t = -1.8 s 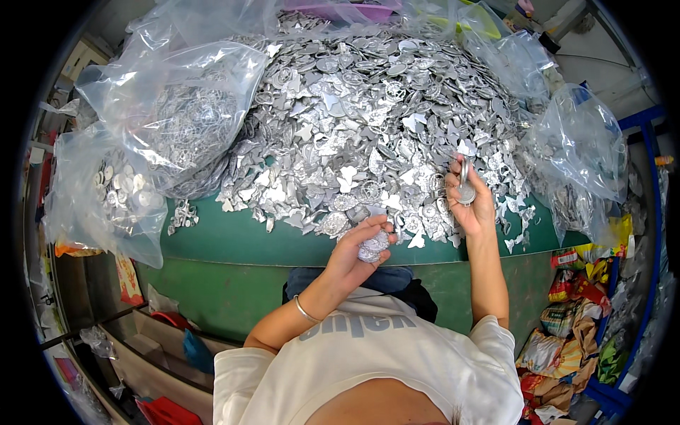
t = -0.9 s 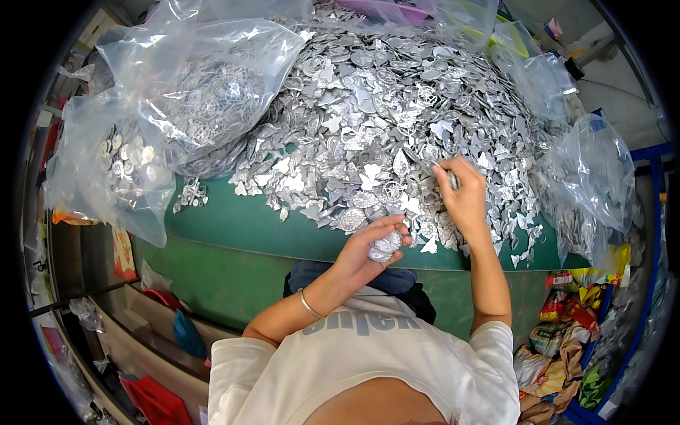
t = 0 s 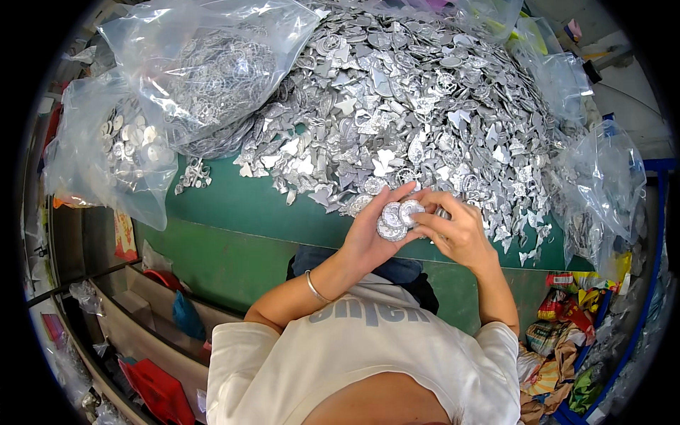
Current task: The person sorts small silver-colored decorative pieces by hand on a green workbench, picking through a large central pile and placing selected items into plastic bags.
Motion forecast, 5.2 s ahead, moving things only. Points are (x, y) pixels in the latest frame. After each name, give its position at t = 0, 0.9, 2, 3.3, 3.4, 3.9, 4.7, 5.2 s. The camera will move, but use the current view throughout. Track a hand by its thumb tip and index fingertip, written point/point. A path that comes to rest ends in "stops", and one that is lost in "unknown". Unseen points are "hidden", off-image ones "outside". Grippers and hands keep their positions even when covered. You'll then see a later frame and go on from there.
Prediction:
stack of embossed silver medallions: (392, 221) (155, 174) hidden hidden hidden hidden hidden hidden
small stack of silver discs: (441, 214) (453, 223) (453, 216) hidden hidden hidden hidden hidden
left hand: (383, 183)/(414, 183) (130, 167)/(132, 157) (321, 201)/(329, 188) (378, 143)/(384, 101) (409, 106)/(413, 61) (474, 44)/(455, 29) (474, 55)/(465, 37) (473, 70)/(470, 46)
right hand: (422, 222)/(423, 217) (458, 195)/(453, 198) (457, 191)/(447, 182) (477, 109)/(484, 75) (482, 79)/(496, 56) (487, 53)/(485, 58) (487, 46)/(508, 44) (485, 61)/(484, 56)

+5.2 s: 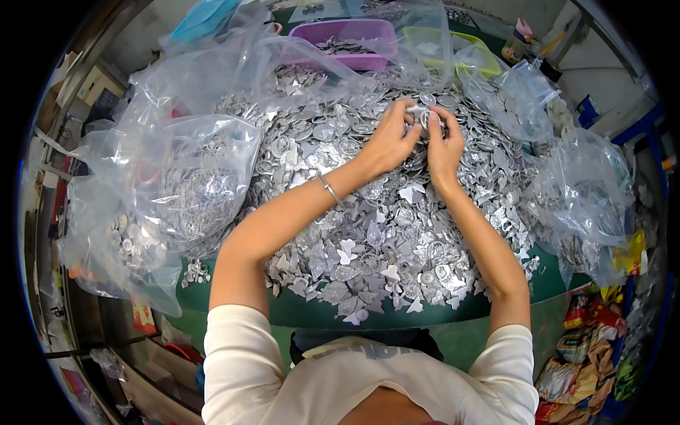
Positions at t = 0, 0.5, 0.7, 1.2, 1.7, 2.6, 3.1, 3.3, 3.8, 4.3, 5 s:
handful of mixed silver pieces: (421, 117) (427, 171) (412, 207) hidden hidden hidden hidden hidden hidden hidden hidden
round silver disc: hidden hidden hidden hidden hidden hidden (368, 266) (367, 277) (351, 271) (337, 262) (336, 271)
bunch of round silver medallions: hidden hidden hidden hidden hidden (417, 195) (443, 210) (452, 215) (467, 216) (481, 216) (467, 209)
left hand: (420, 132)/(414, 106) (409, 184)/(417, 167) (389, 226)/(405, 212) (391, 179)/(395, 148) (373, 225)/(393, 215) (368, 217)/(370, 211) (362, 248)/(375, 235) (365, 263)/(375, 243) (348, 259)/(355, 240) (341, 258)/(339, 233) (336, 266)/(336, 247)
right hand: (431, 117)/(431, 111) (438, 160)/(441, 148) (423, 206)/(420, 197) (419, 177)/(433, 153) (431, 232)/(425, 226) (426, 199)/(422, 186) (444, 190)/(441, 181) (459, 211)/(451, 206) (421, 218)/(428, 202) (482, 197)/(475, 201) (465, 196)/(464, 193)

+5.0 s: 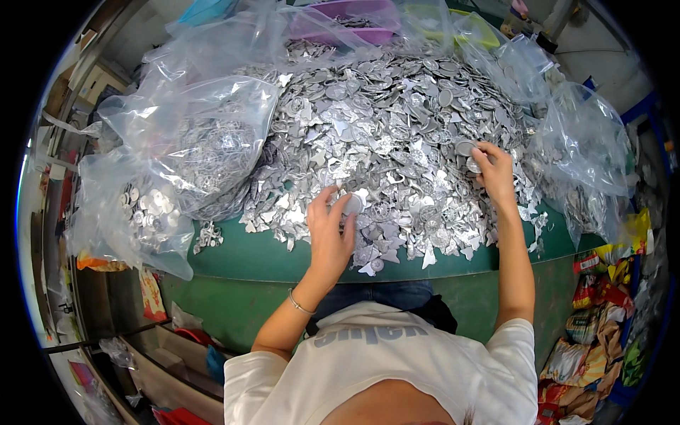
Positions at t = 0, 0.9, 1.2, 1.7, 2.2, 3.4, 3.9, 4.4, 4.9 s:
round silver disc: hidden (405, 206) (383, 206) (351, 206) stops
bunch of round silver medallions: (474, 164) hidden hidden hidden hidden (483, 187) (484, 201) (485, 217) (473, 222)
plain gray metal disc: hidden hidden hidden hidden hidden hidden (413, 94) (418, 143) (421, 201)
left hand: (349, 216)/(349, 196) (401, 185)/(423, 179) (377, 200)/(385, 184) (340, 206)/(340, 179) (355, 203)/(359, 184) (413, 118)/(421, 100) (392, 136)/(411, 122) (411, 226)/(425, 206) (413, 215)/(426, 188)
right hand: (471, 151)/(469, 149) (419, 192)/(417, 166) (454, 169)/(443, 155) (439, 128)/(438, 120) (450, 154)/(448, 149) (473, 162)/(468, 173) (436, 206)/(442, 197) (493, 197)/(476, 192) (456, 216)/(447, 212)

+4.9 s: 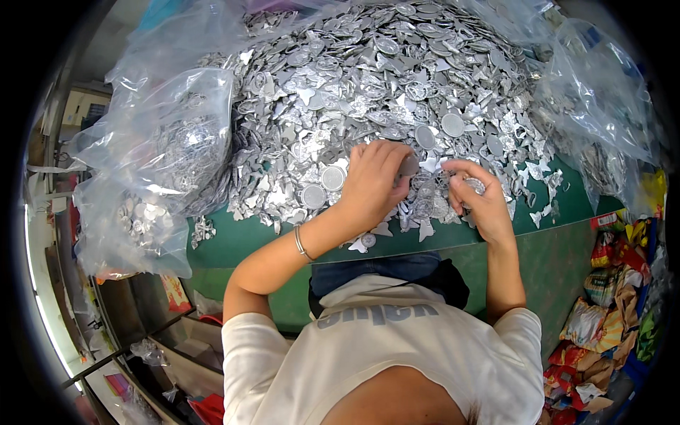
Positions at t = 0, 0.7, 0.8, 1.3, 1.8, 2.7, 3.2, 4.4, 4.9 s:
round silver disc: (333, 177) (333, 177) (333, 177) (333, 177) (333, 177) (333, 177) (330, 179) (344, 198) (344, 198)
bunch of round silver medallions: (473, 186) (457, 190) (458, 188) (458, 185) (501, 190) (513, 183) (520, 179) (503, 119) (490, 163)
plain gray metal disc: (408, 166) (429, 173) (423, 163) hidden hidden hidden hidden hidden hidden
left hand: (403, 181)/(414, 151) (416, 183)/(416, 176) (412, 171)/(414, 170) outside (377, 171)/(388, 147) (364, 217)/(379, 202) (336, 209)/(338, 190) (302, 171)/(289, 158) (314, 156)/(299, 145)
right hand: (452, 180)/(442, 175) (438, 177)/(430, 184) (438, 175)/(429, 180) (440, 170)/(434, 175) (484, 175)/(479, 176) (506, 139)/(510, 137) (519, 154)/(509, 149) (493, 123)/(502, 115) (490, 139)/(477, 139)

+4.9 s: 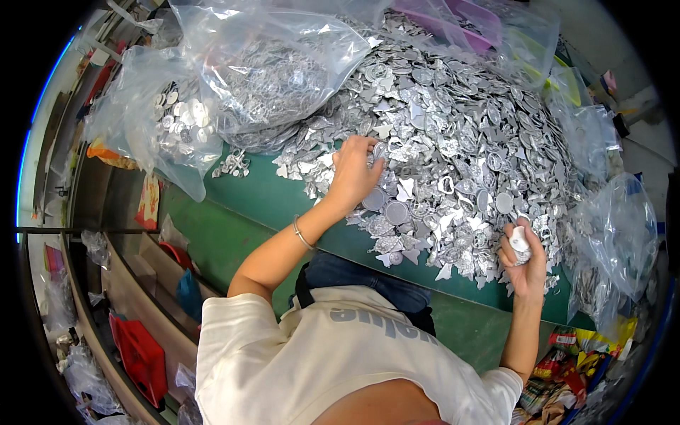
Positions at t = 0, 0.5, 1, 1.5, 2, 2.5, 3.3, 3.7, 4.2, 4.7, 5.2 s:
bunch of round silver medallions: (520, 243) (502, 241) (528, 235) (525, 258) hidden hidden (487, 246) (485, 241) (493, 210) hidden hidden
round silver disc: hidden hidden hidden (363, 161) (351, 176) (351, 176) hidden hidden hidden hidden hidden
left hand: (382, 161)/(375, 144) (371, 151)/(370, 140) (368, 151)/(368, 141) (352, 161)/(353, 152) (394, 217)/(410, 201) (361, 234)/(373, 221) (356, 181)/(353, 158) (402, 68)/(389, 54) (411, 76)/(395, 59) (412, 81)/(394, 59) (407, 89)/(403, 66)
right hand: (529, 226)/(520, 221) (505, 221)/(493, 211) (530, 222)/(527, 216) (531, 236)/(525, 230) (421, 224)/(422, 212) (462, 235)/(461, 228) (469, 232)/(469, 232) (467, 227)/(467, 226) (479, 199)/(479, 176) (435, 86)/(429, 73) (420, 93)/(419, 83)

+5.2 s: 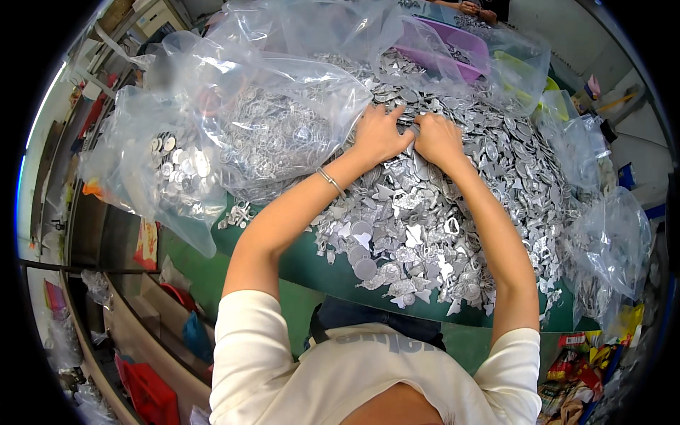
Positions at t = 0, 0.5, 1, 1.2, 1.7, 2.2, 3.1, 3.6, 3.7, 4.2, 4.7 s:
bunch of round silver medallions: hidden hidden hidden hidden hidden hidden (467, 247) (428, 258) (448, 256) (439, 266) (442, 268)
clump of mixed silver pieces: (407, 125) (408, 131) (406, 154) (405, 172) (402, 219) hidden hidden hidden hidden hidden hidden
round silver disc: hidden hidden hidden hidden (361, 185) (364, 198) (369, 223) (364, 229) (362, 230) (391, 241) (360, 223)
left hand: (406, 134)/(401, 109) (402, 136)/(396, 112) (390, 156)/(400, 137) (386, 176)/(403, 158) (374, 233)/(400, 217) (364, 214)/(371, 194) (356, 231)/(362, 226) (366, 232)/(370, 214) (371, 231)/(376, 213) (387, 231)/(396, 225) (372, 220)/(373, 206)
right hand: (419, 136)/(417, 125) (419, 143)/(423, 139) (419, 157)/(419, 145) (416, 173)/(414, 159) (418, 237)/(407, 215) (433, 236)/(425, 222) (441, 248)/(442, 243) (412, 254)/(420, 253) (432, 256)/(442, 257) (439, 258)/(429, 239) (440, 257)/(431, 242)

